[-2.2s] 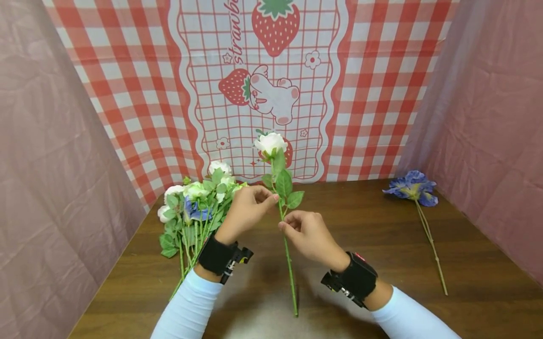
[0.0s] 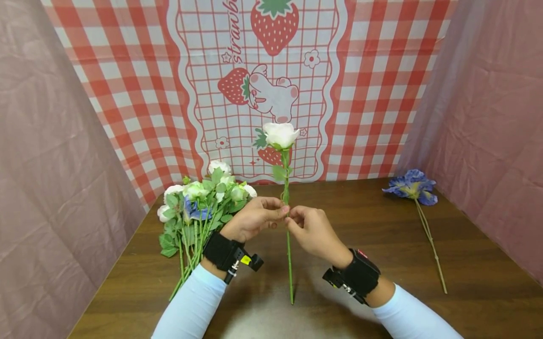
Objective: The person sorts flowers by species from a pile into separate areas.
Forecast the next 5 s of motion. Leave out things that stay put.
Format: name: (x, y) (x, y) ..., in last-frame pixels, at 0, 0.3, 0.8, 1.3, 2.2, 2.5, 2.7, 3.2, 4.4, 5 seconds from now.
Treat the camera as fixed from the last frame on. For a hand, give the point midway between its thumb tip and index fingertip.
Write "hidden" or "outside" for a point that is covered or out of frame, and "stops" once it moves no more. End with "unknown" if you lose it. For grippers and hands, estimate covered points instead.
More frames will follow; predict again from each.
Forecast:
white rose: (287, 202) (287, 203) (287, 203) (289, 201) (289, 201) (289, 201) (289, 202) (288, 201) (306, 204) (334, 207)
left hand: (293, 209) (293, 210) (294, 210) (295, 209) (296, 208) (297, 207) (297, 206) (296, 207) (275, 198) (238, 188)
right hand: (290, 220) (290, 220) (291, 220) (292, 218) (293, 219) (293, 219) (293, 218) (293, 218) (310, 210) (339, 212)

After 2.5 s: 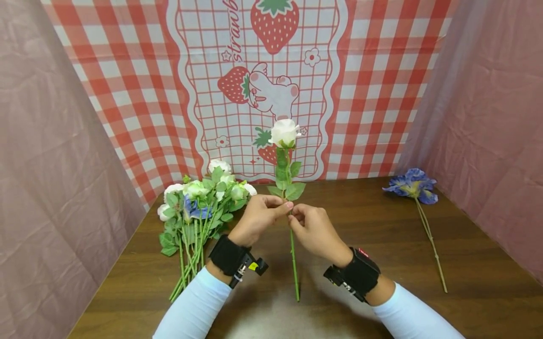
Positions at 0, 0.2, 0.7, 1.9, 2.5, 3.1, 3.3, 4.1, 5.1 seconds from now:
white rose: (289, 201) (289, 201) (288, 200) (305, 203) (334, 207) (351, 209) (354, 210) hidden (360, 215)
left hand: (297, 206) (297, 206) (296, 206) (275, 197) (238, 187) (218, 203) (212, 208) (213, 212) (208, 208)
right hand: (293, 218) (293, 217) (293, 217) (310, 209) (339, 211) (355, 215) (358, 217) unknown

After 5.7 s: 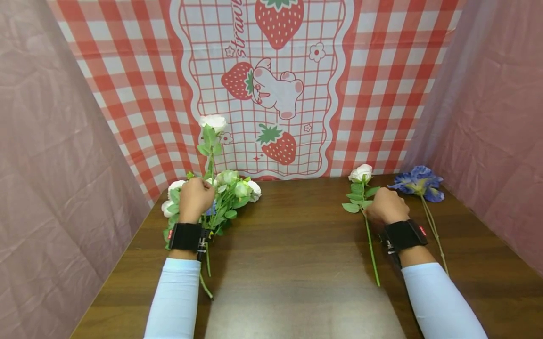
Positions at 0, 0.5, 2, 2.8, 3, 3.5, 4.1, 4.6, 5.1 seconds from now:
white rose: (213, 179) (226, 173) (288, 180) (303, 187) (303, 187) (303, 189) (301, 187) (299, 186) (296, 186)
left hand: (213, 192) (231, 183) (295, 197) (307, 208) (307, 208) (306, 198) stops
right hand: (375, 208) (367, 203) (303, 200) (304, 202) (305, 203) (305, 205) (304, 205) stops

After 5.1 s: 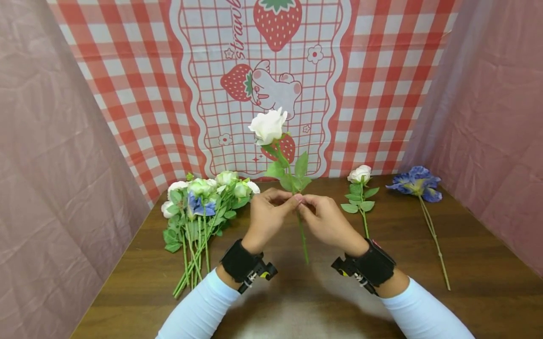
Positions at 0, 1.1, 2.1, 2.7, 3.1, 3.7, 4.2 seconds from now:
white rose: (294, 186) (324, 186) (358, 194) (361, 202) (360, 204) (360, 211) (360, 212)
left hand: (304, 195) (298, 196) (211, 202) (209, 207) stops
right hand: (300, 207) (326, 197) (369, 207) (368, 214) stops

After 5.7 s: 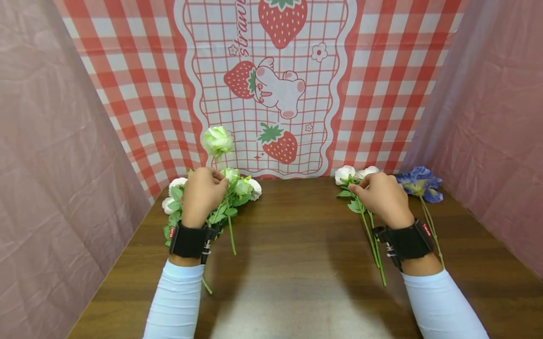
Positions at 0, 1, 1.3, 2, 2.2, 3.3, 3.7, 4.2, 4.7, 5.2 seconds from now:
pale green rose without leaves: (226, 190) (267, 191) (281, 196) (291, 201) stops
left hand: (231, 180) (272, 181) (286, 186) (297, 190) (298, 190) (303, 192) (304, 200) (303, 200) stops
right hand: (358, 192) (330, 198) (315, 208) (297, 221) (297, 221) (298, 225) (300, 222) (300, 222) (298, 218) (298, 214)

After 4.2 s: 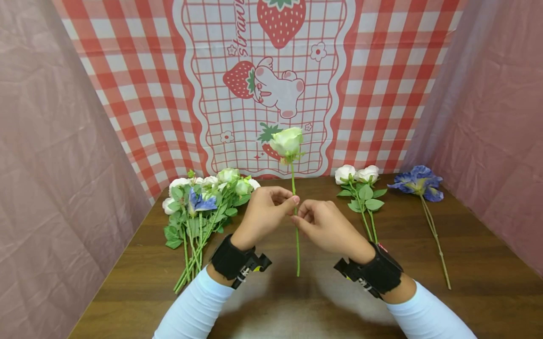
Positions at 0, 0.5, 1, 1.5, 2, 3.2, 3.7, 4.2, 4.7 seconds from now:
pale green rose without leaves: (294, 202) (293, 201) (294, 202) (298, 208) (303, 206) (309, 217) (310, 221) (308, 226) (309, 226)
left hand: (303, 199) (300, 198) (300, 197) (274, 192) (238, 200) (217, 212) (218, 213) (217, 211) (215, 206)
right hand: (300, 221) (298, 217) (297, 213) (302, 212) (307, 212) (315, 222) (317, 228) stops

